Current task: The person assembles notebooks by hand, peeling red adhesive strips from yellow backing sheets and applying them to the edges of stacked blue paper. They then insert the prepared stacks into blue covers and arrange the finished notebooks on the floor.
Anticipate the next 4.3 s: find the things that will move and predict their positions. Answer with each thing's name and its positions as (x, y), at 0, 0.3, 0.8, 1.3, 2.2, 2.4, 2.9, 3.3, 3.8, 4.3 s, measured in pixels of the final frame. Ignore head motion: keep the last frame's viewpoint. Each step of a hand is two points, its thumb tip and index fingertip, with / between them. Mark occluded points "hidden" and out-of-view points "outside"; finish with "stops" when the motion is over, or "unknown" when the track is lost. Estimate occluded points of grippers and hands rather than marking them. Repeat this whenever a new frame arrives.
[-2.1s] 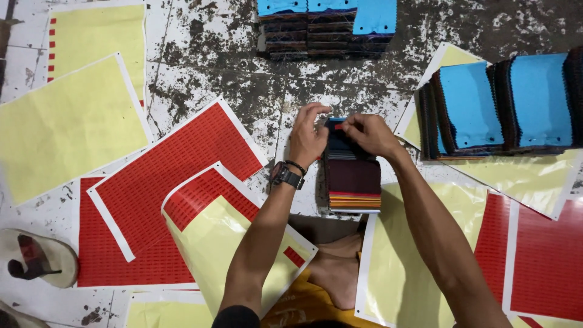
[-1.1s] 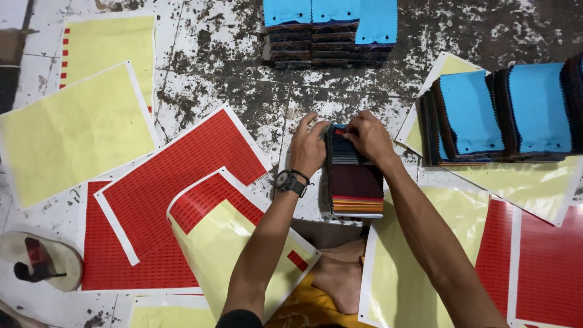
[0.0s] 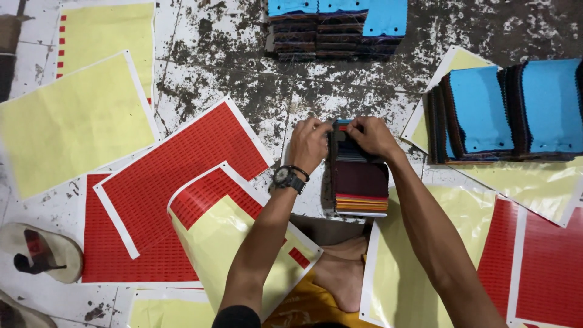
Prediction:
left hand: (321, 138)/(331, 130) (331, 136)/(339, 133) (320, 140)/(330, 127) (347, 120)/(352, 112) (324, 134)/(331, 131) (333, 137)/(340, 134) (330, 137)/(340, 131) (319, 136)/(326, 129) (323, 122)/(329, 117) (346, 110)/(348, 109)
right hand: (346, 131)/(347, 132) (349, 132)/(350, 131) (353, 133)/(355, 128) (346, 147)/(342, 142) (348, 132)/(349, 133) (347, 133)/(348, 135) (353, 130)/(353, 124) (352, 132)/(352, 126) (354, 131)/(360, 134) (347, 145)/(344, 143)

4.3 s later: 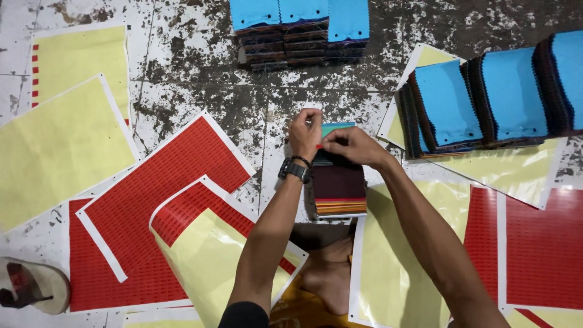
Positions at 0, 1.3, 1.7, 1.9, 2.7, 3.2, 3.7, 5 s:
left hand: (320, 115)/(322, 114) (301, 133)/(303, 130) (310, 140)/(316, 136) (311, 140)/(318, 133) (318, 133)/(328, 138) (316, 135)/(323, 138) (325, 138)/(321, 129) (335, 159)/(343, 156)
right hand: (323, 148)/(320, 147) (322, 135)/(324, 136) (321, 134)/(324, 135) (329, 138)/(331, 130) (342, 163)/(337, 140) (344, 164)/(316, 129) (333, 142)/(324, 121) (327, 214)/(328, 195)

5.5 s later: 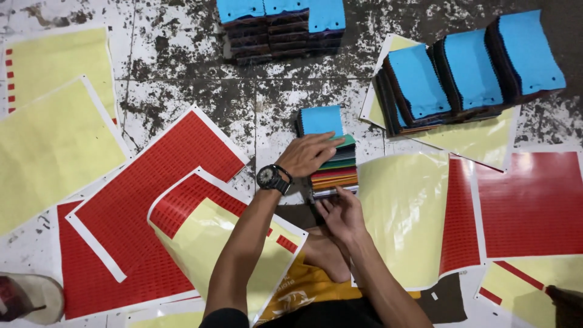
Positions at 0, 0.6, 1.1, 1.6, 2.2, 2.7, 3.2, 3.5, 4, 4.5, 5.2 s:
blue fabric swatch book: (330, 155) (333, 150) (326, 136) (327, 137) (327, 140) (339, 113) outside outside outside outside outside
blue fabric swatch book: hidden hidden hidden (330, 160) (330, 160) (330, 160) (330, 160) (330, 160) (330, 160) (330, 160) (326, 146)
left hand: (335, 147)/(344, 139) (337, 140)/(343, 137) (315, 109)/(311, 99) (321, 124)/(312, 97) (321, 122)/(312, 96) (338, 149)/(319, 115) (341, 43)/(333, 50) (330, 23)/(317, 41) (329, 16)/(316, 31) (328, 22)/(313, 43) (311, 134)/(301, 132)
right hand: (337, 186)/(336, 193) (337, 187)/(342, 176) (330, 119)/(327, 111) (331, 133)/(332, 117) (340, 123)/(329, 119) (343, 88)/(344, 89) outside outside outside outside (330, 135)/(348, 127)

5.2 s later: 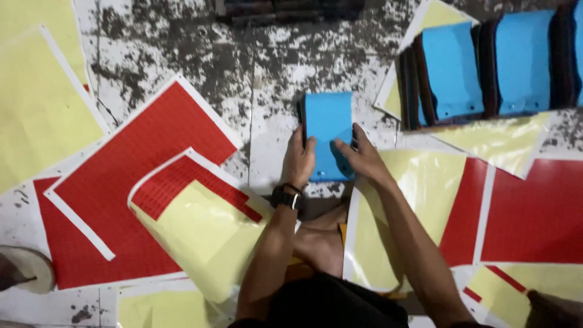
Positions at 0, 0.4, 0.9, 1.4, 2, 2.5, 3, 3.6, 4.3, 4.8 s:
blue fabric swatch book: (329, 136) (318, 139) (312, 139) (321, 144) (318, 141) (318, 141) (318, 141) (318, 141) (318, 141) hidden
blue fabric swatch book: (578, 55) (578, 55) (578, 55) (578, 55) (565, 54) outside (579, 65) outside (362, 177) (331, 144)
left hand: (313, 136)/(302, 127) (311, 147)/(298, 136) (315, 148)/(298, 137) (326, 151)/(316, 126) (550, 107)/(530, 86) outside/(560, 69) outside/(571, 75) (578, 139)/(542, 94) (370, 219)/(331, 177) (333, 180)/(309, 163)
right hand: (335, 140)/(357, 126) (327, 145)/(346, 130) (328, 148)/(346, 132) (370, 154)/(385, 131) outside outside outside/(575, 97) outside (363, 137)/(366, 131) (330, 103)/(328, 106)

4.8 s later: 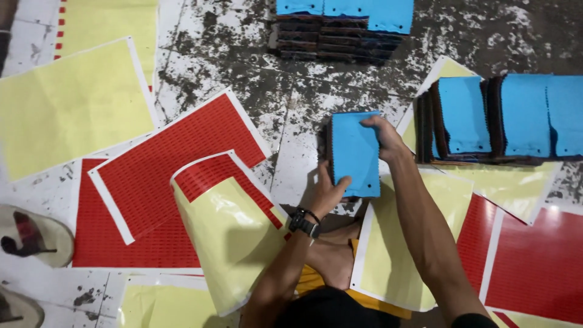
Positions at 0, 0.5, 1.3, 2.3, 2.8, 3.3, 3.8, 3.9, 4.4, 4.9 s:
blue fabric swatch book: (526, 115) (526, 115) (526, 115) (548, 118) (522, 150) (517, 178) (386, 157) (372, 155) (365, 147) (364, 154)
left hand: (357, 181)/(334, 166) (354, 172)/(329, 155) (392, 140)/(398, 131) (545, 141)/(513, 135) (524, 172)/(495, 148) (499, 208)/(481, 178) (385, 196)/(365, 170) (377, 192)/(347, 167) (359, 183)/(336, 165) (334, 139)/(325, 126)
right hand: (360, 119)/(356, 123) (365, 123)/(369, 116) (456, 141)/(460, 133) (552, 159)/(544, 161) (550, 137)/(516, 136) (539, 144)/(519, 144) (393, 115)/(380, 118) (377, 112)/(368, 118) (369, 105)/(367, 113) (404, 120)/(403, 105)

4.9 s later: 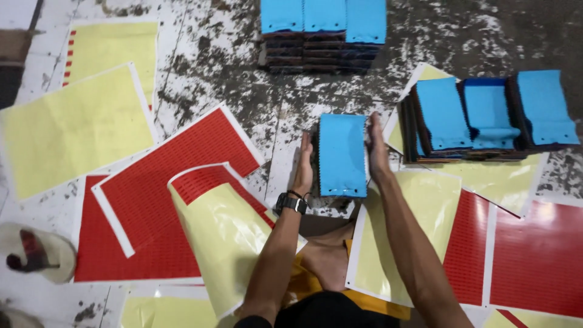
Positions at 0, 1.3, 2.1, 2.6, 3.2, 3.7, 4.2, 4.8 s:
blue fabric swatch book: (547, 108) (540, 114) (543, 108) (529, 131) (487, 176) (351, 157) (352, 153) (342, 156)
left hand: (311, 142)/(305, 132) (567, 149)/(524, 136) (562, 118)/(509, 120) (558, 142)/(514, 125) (482, 207)/(470, 173) (345, 194)/(320, 169) (335, 188)/(317, 164) (314, 118)/(321, 100)
right hand: (376, 121)/(376, 109) (581, 137)/(561, 146) (576, 146)/(524, 145) (565, 123)/(528, 126) (513, 138)/(505, 131) (343, 123)/(342, 123) (348, 117)/(349, 120) (380, 153)/(375, 134)

